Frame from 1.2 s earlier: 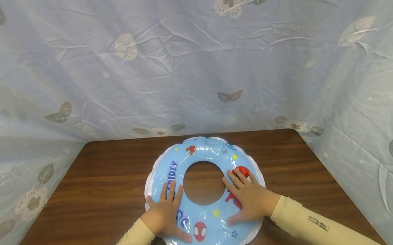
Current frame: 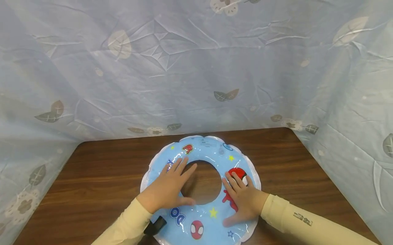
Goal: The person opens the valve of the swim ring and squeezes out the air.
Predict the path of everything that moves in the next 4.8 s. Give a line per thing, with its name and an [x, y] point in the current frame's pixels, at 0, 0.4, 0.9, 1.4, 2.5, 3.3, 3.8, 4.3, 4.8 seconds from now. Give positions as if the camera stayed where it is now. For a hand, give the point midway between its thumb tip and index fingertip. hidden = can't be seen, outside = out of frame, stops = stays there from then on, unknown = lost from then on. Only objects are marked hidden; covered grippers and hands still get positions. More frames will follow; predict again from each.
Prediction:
left hand: [195, 183] [207, 157] [210, 161] [211, 163] [186, 188] [187, 189] unknown
right hand: [222, 199] [222, 198] [221, 188] [221, 171] [221, 175] [218, 188] [217, 193] [217, 195] unknown

